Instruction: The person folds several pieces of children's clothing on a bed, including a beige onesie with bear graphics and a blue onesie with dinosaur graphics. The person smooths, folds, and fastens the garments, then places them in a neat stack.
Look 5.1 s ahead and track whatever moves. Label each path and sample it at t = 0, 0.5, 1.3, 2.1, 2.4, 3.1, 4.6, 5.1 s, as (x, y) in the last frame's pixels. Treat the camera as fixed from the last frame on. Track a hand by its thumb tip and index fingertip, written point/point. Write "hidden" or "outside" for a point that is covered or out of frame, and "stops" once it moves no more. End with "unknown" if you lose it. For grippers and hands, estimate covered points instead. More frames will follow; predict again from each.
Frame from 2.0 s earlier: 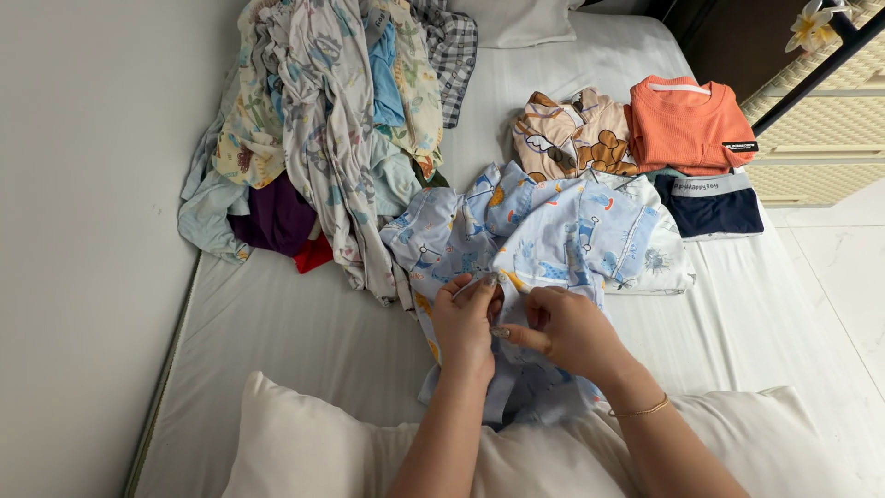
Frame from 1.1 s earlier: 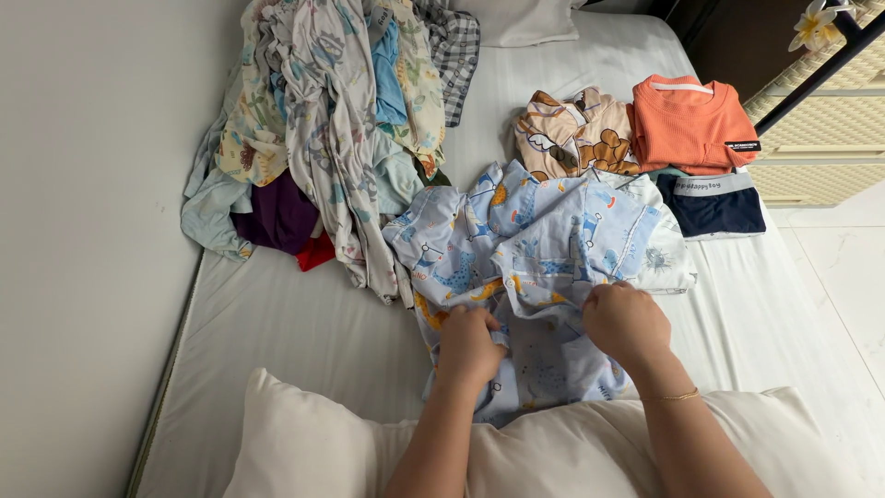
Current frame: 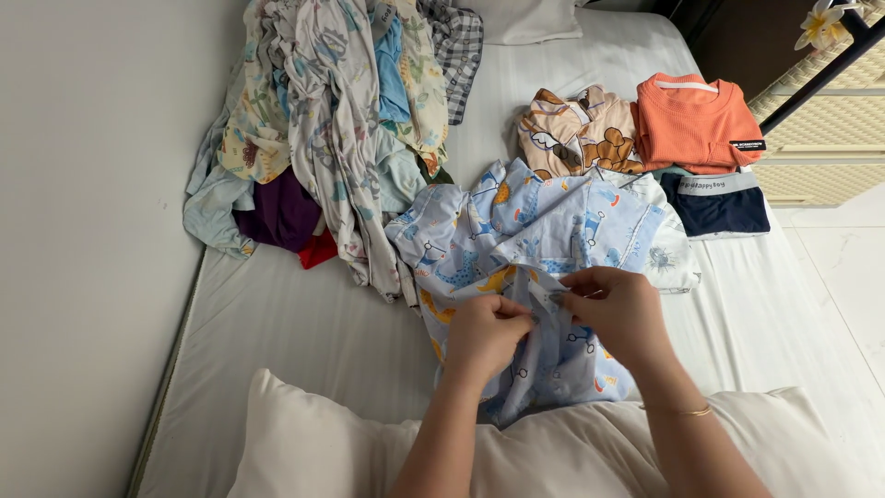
light blue dinosaur-print pajama garment: (528, 277) (529, 274) (529, 274) (525, 271) (525, 270) (529, 273) (483, 280) (492, 300)
left hand: (531, 319)/(525, 318) (527, 302)/(528, 300) (530, 295)/(530, 290) (514, 291)/(517, 290) (513, 295)/(513, 284) (529, 320)/(535, 315) (448, 285)/(431, 260) (438, 274)/(436, 283)
right hand: (567, 298)/(566, 282) (552, 299)/(562, 261) (560, 291)/(562, 262) (540, 303)/(545, 267) (544, 293)/(535, 296) (606, 271)/(643, 282) (500, 362)/(497, 353) (592, 332)/(580, 316)

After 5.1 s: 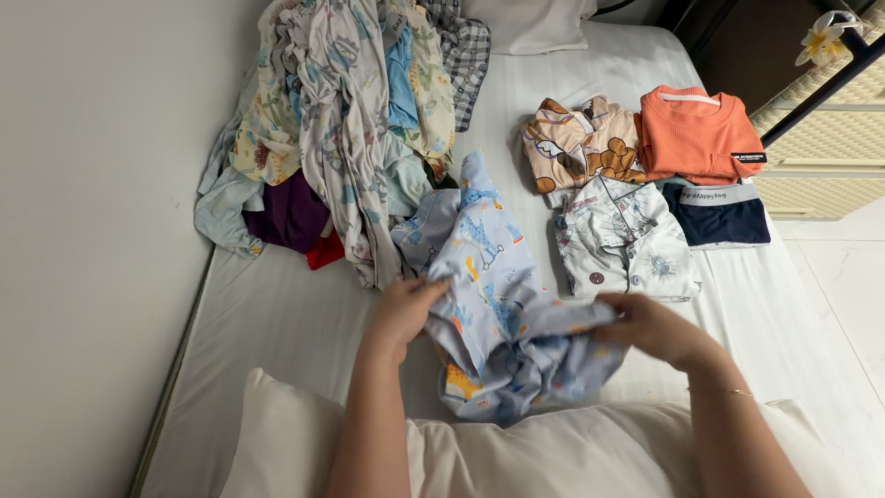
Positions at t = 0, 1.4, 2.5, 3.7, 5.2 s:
light blue dinosaur-print pajama garment: (498, 304) (541, 226) (548, 225) (552, 258) (548, 266)
left hand: (446, 278)/(444, 288) (293, 81)/(257, 41) (332, 123)/(331, 67) (323, 212)/(302, 194) (432, 356)/(438, 333)
right hand: (597, 336)/(586, 321) (865, 185)/(810, 163) outside (839, 171)/(835, 163) (741, 327)/(710, 308)

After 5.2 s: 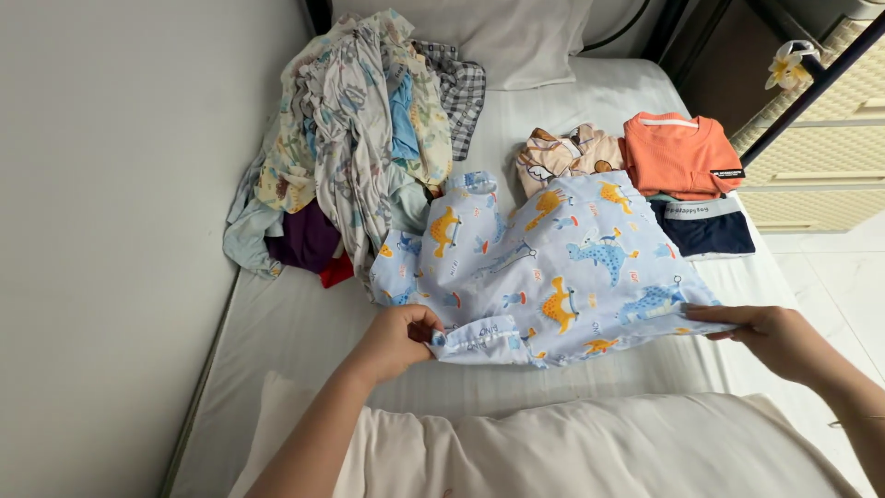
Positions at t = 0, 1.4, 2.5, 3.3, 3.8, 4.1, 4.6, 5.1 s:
light blue dinosaur-print pajama garment: (539, 274) (541, 292) (551, 306) (560, 303) (554, 307) (560, 308) (553, 306) (543, 327)
left hand: (434, 355)/(440, 334) (433, 321)/(425, 310) (440, 252)/(424, 253) (423, 210)/(416, 216) (443, 215)/(430, 221) (456, 204)/(453, 205) (440, 258)/(456, 233) (469, 339)/(477, 333)
right hand: (722, 328)/(693, 312) (680, 286)/(677, 297) (677, 234)/(674, 236) (690, 209)/(689, 200) (691, 250)/(687, 220) (668, 234)/(669, 217) (698, 243)/(695, 226) (735, 312)/(707, 295)

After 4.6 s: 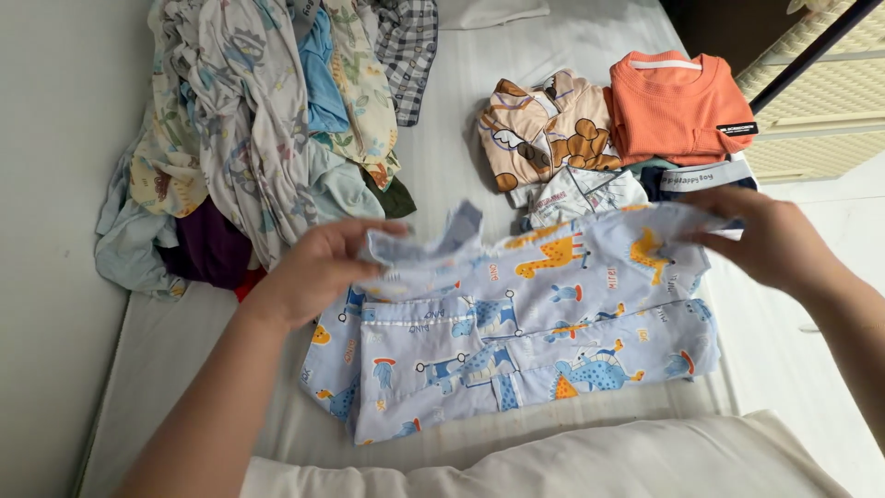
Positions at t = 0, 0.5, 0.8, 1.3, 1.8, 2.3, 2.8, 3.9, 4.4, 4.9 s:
light blue dinosaur-print pajama garment: (526, 318) (516, 341) (516, 339) (522, 331) (520, 334) (515, 331) stops
left hand: (380, 271)/(400, 235) (425, 366)/(436, 355) (439, 294)/(435, 275) (433, 300)/(419, 288) (562, 371)/(569, 311) (551, 377)/(541, 302) (548, 376)/(532, 301) (550, 378)/(535, 303) (553, 380)/(538, 305) (569, 382)/(555, 312)
right hand: (695, 227)/(692, 207) (739, 308)/(706, 290) (679, 260)/(678, 225) (724, 268)/(699, 251) (712, 336)/(687, 319) (691, 263)/(675, 287) (682, 273)/(680, 286) (665, 288)/(669, 256) (683, 290)/(674, 284) (680, 277)/(685, 268)

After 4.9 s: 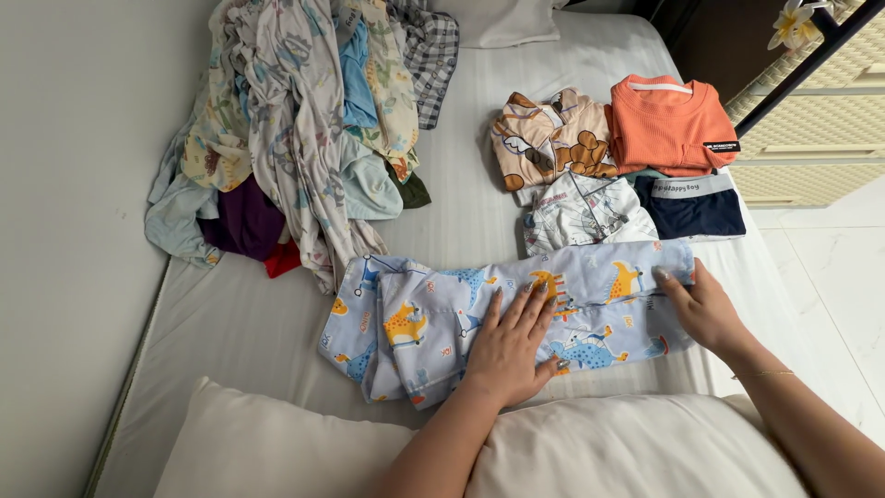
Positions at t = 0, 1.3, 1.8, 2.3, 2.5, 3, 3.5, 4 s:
light blue dinosaur-print pajama garment: (509, 321) (459, 322) (460, 322) (458, 323) (455, 323) (458, 323) (482, 316) (418, 332)
left hand: (559, 361)/(549, 297) (485, 280)/(516, 280) (514, 294)/(509, 288) (505, 294)/(511, 293) (504, 292)/(511, 292) (518, 303)/(510, 286) (487, 285)/(472, 269) (367, 269)/(429, 279)
right hand: (665, 273)/(671, 268) (530, 295)/(523, 287) (571, 288)/(583, 270) (556, 357)/(547, 349) (548, 339)/(533, 332) (567, 288)/(585, 271) (564, 280)/(573, 282) (424, 333)/(417, 311)

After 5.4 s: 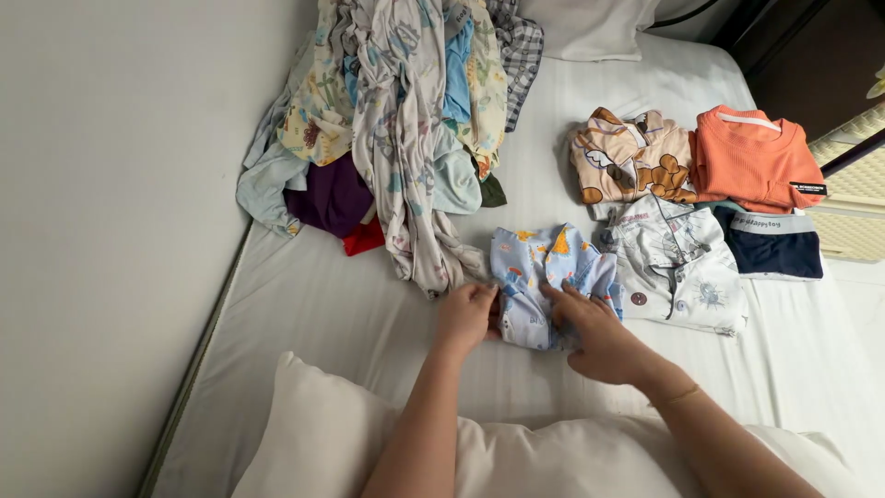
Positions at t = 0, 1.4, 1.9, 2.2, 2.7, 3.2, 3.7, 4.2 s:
left hand: (496, 286)/(496, 295) (514, 280)/(501, 294) (492, 280)/(484, 296) (500, 310)/(497, 318) (501, 306)/(485, 314) (511, 251)/(498, 251) (516, 250)/(483, 267) (513, 281)/(488, 299)
right hand: (575, 349)/(553, 312) (609, 309)/(630, 306) (619, 293)/(637, 278) (533, 264)/(537, 247) (562, 262)/(576, 241) (544, 369)/(532, 305) (540, 369)/(525, 315) (568, 326)/(581, 290)

